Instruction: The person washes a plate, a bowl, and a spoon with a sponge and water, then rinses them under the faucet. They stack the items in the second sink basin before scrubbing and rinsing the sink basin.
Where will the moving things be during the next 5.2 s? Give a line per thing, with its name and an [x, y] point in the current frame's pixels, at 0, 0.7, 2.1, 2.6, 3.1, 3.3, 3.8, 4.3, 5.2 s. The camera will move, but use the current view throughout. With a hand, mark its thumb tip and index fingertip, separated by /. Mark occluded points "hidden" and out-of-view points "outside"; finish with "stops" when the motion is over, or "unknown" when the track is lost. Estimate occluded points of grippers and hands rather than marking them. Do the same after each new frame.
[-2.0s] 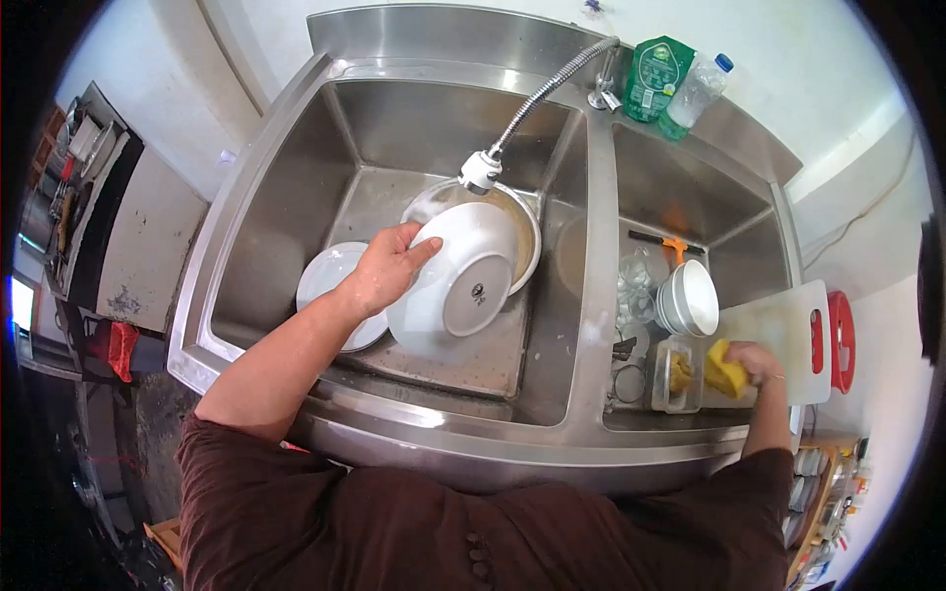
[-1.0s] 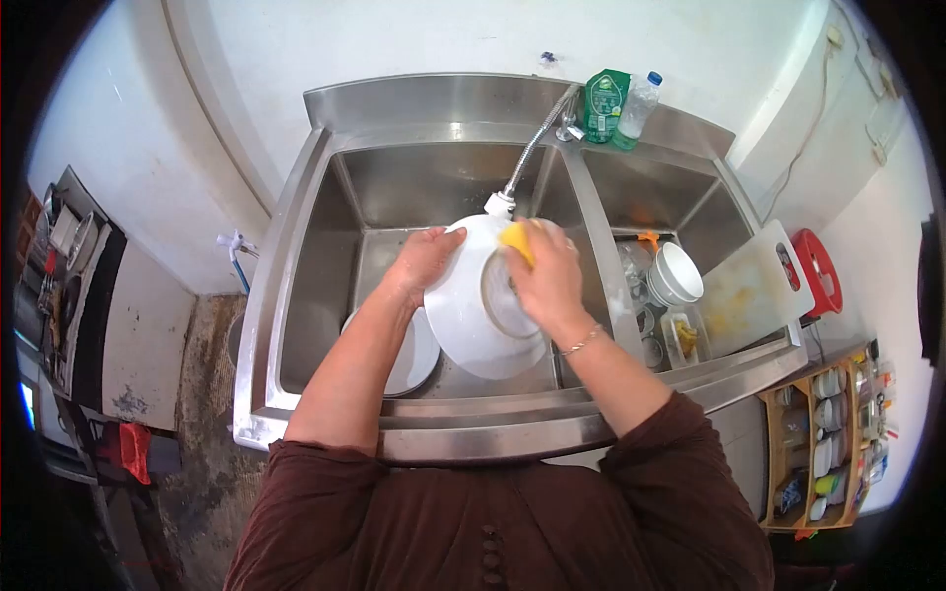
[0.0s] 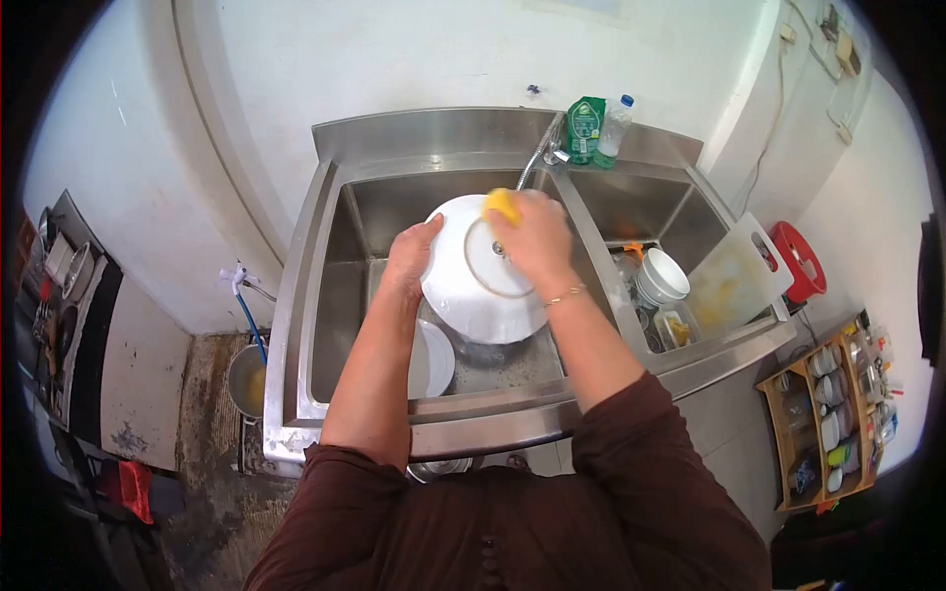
wide white deep plate: [485, 270] [481, 276] [456, 245] [432, 273] [425, 287] [414, 273] [420, 280] [415, 294] [425, 345]
yellow sponge: [503, 208] [439, 243] [533, 216] [442, 304] [463, 264] [441, 316] [446, 318] [488, 359] [491, 308]
left hand: [436, 210]/[451, 218] [440, 217]/[452, 222] [423, 211]/[442, 222] [414, 246]/[419, 251] [409, 252]/[413, 258] [405, 242]/[408, 248] [406, 241]/[408, 252] [404, 261]/[401, 264] [381, 326]/[379, 313]
right hand: [495, 216]/[507, 200] [445, 250]/[451, 227] [510, 223]/[498, 208] [451, 312]/[444, 272] [469, 270]/[474, 249] [458, 330]/[458, 308] [451, 329]/[455, 312] [476, 338]/[478, 331] [493, 299]/[489, 292]

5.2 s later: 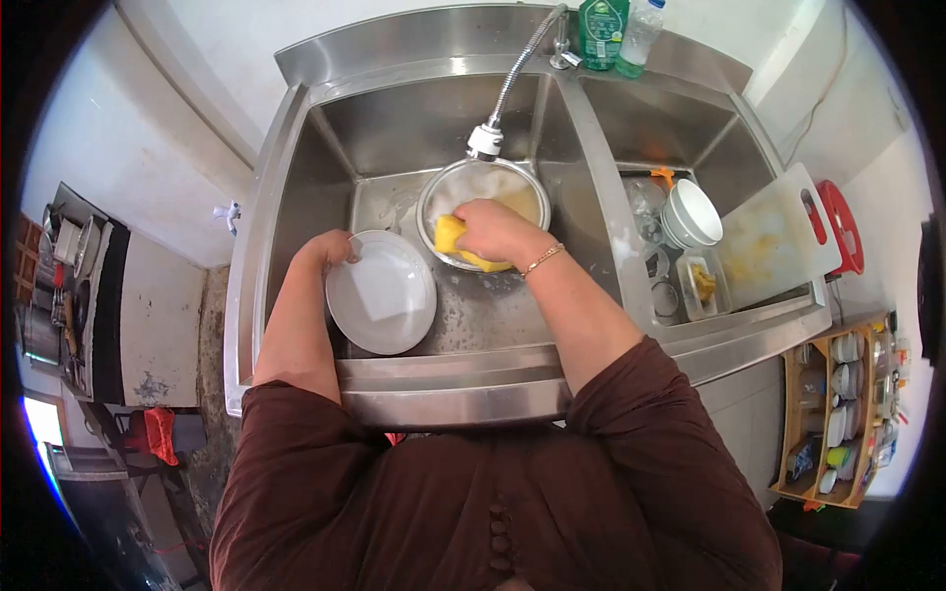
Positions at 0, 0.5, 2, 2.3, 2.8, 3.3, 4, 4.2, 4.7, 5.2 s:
wide white deep plate: [380, 291] [394, 300] [400, 279] stops
yellow sponge: [464, 244] [498, 266] [524, 299] [544, 281] [530, 299] [517, 315] [521, 303] [521, 304] [526, 296] [527, 299]
left hand: [355, 258]/[356, 243] [361, 276]/[353, 261] [489, 204]/[488, 203] [564, 229]/[540, 197] [622, 202]/[572, 195] [460, 228]/[455, 209] [480, 229]/[466, 220] [474, 232]/[471, 234] [522, 219]/[512, 226] [539, 221]/[524, 225]
right hand: [464, 234]/[463, 224] [517, 269]/[506, 250] [546, 298]/[546, 293] [568, 280]/[565, 275] [549, 325]/[539, 312] [549, 315]/[539, 306] [546, 302]/[540, 294] [544, 301]/[539, 293] [550, 290]/[540, 282] [549, 294]/[541, 286]

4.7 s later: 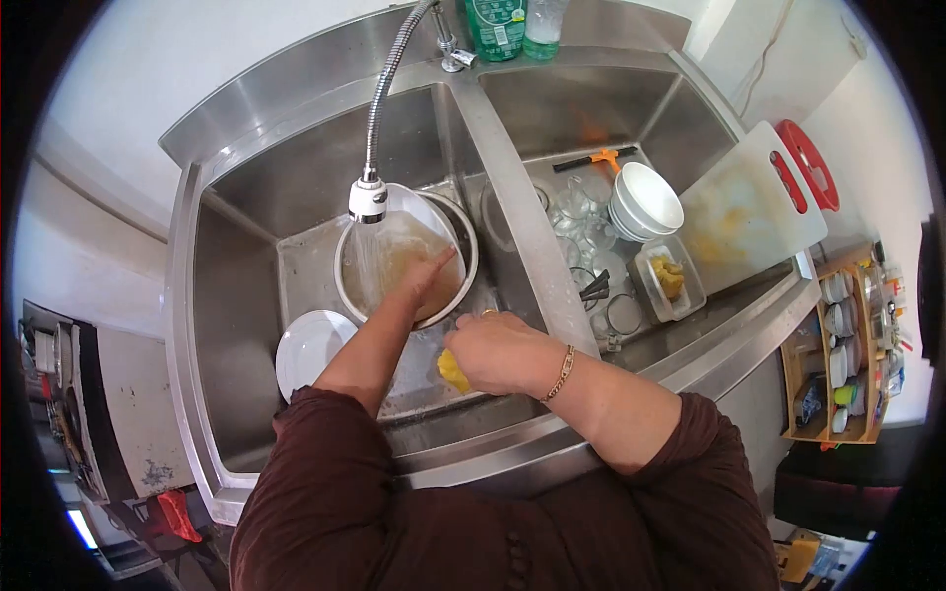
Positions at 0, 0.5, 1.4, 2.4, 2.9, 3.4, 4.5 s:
yellow sponge: [452, 369] [453, 373] [453, 372] [452, 368] [450, 378] [448, 378] [322, 332]
white ceramic bowl: [404, 245] hidden hidden [415, 259] [407, 257] [404, 250] [330, 297]
left hand: [450, 251]/[445, 256] [467, 252]/[454, 257] [419, 269]/[402, 252] [376, 260]/[386, 266] [359, 258]/[366, 253] [365, 228]/[372, 227] [283, 290]/[289, 285]
right hand: [478, 358]/[467, 347] [477, 365]/[467, 354] [472, 366]/[469, 351] [475, 358]/[462, 346] [471, 366]/[459, 355] [471, 367]/[461, 356] [331, 341]/[323, 310]

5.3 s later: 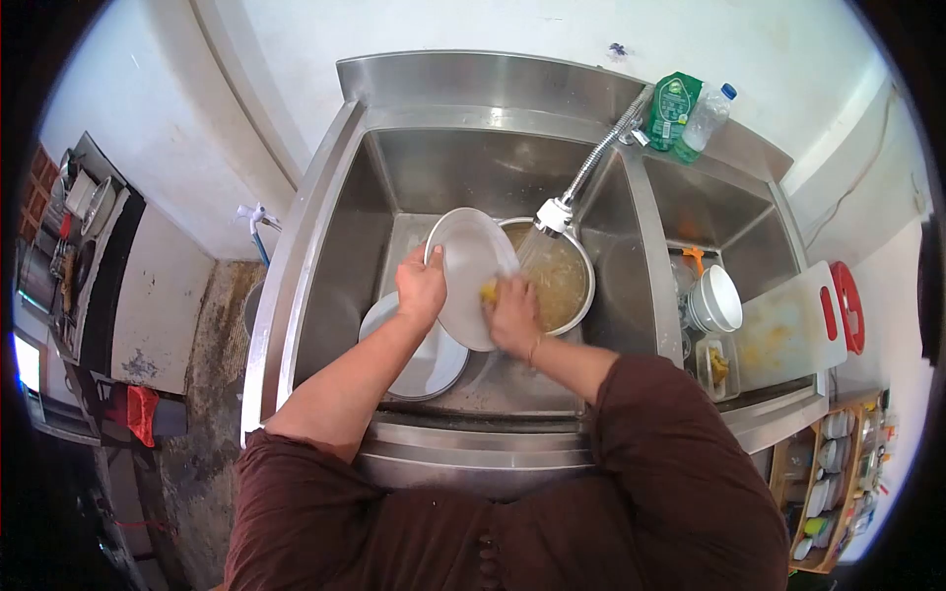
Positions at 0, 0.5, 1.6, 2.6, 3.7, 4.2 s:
yellow sponge: [489, 293] [477, 301] [471, 310] [501, 268] [517, 276] [439, 278]
white ceramic bowl: [471, 278] [475, 282] [463, 267] [454, 302] [460, 271] [446, 273]
left hand: [439, 243]/[440, 244] [440, 243]/[442, 247] [436, 259]/[437, 245] [397, 217]/[425, 241] [424, 221]/[432, 233] [411, 229]/[427, 242]
right hand: [492, 300]/[499, 269] [471, 306]/[485, 276] [480, 319]/[465, 290] [473, 310]/[473, 290] [513, 267]/[515, 262] [441, 296]/[437, 269]

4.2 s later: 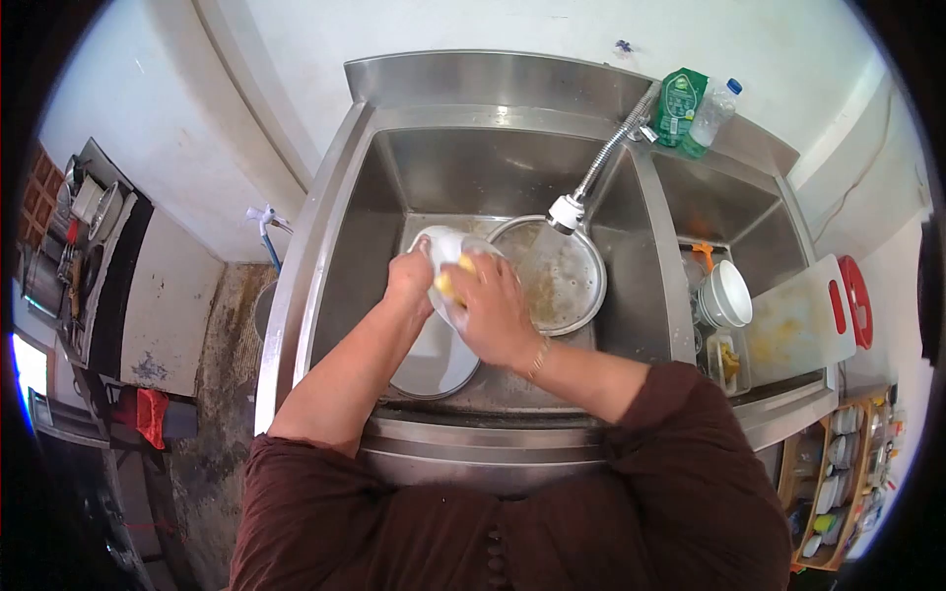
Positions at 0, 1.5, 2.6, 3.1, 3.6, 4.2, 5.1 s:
yellow sponge: [454, 275] [549, 335] [519, 367] [527, 366] [527, 371] [547, 346] [572, 312]
white ceramic bowl: [460, 270] [432, 328] [425, 341] stops
stainless steel mixing bowl: [544, 275] [542, 276] [540, 307] [544, 308] [545, 319] [538, 331] [531, 296]
left hand: [424, 227]/[440, 240] [468, 341]/[468, 338] [450, 410]/[440, 392] [459, 398]/[446, 379] [457, 390]/[446, 367] [479, 307]/[479, 307] [533, 242]/[527, 260]
right hand: [456, 293]/[451, 265] [559, 339]/[563, 329] [535, 368]/[537, 362] [544, 365]/[546, 358] [547, 373]/[540, 366] [558, 349]/[549, 341] [553, 306]/[550, 300]

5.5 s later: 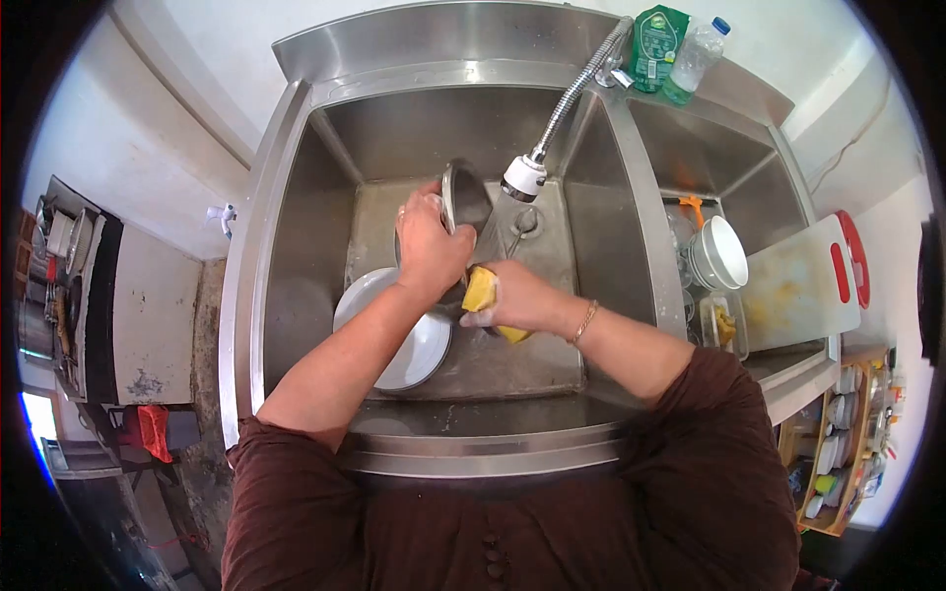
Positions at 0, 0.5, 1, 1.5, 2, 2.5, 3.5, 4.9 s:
yellow sponge: [489, 300] [512, 264] [519, 273] [547, 259] [516, 266] [492, 271] [509, 259] [528, 264]
stainless steel mixing bowl: [451, 236] [434, 215] [447, 224] [470, 234] [508, 238] stops
metal spoon: hidden hidden hidden hidden [481, 232] [464, 303] [505, 298] [410, 312]
left hand: [465, 226]/[450, 206] [405, 205]/[392, 209] [416, 213]/[404, 216] [427, 231]/[413, 222] [470, 247]/[456, 257] [491, 295]/[492, 291] [515, 302]/[507, 308] [395, 332]/[398, 318]
right hand: [467, 314]/[474, 289] [514, 253]/[517, 229] [526, 272]/[531, 269] [549, 246]/[554, 245] [517, 255]/[521, 253] [493, 278]/[485, 250] [485, 259]/[512, 270] [516, 264]/[528, 239]

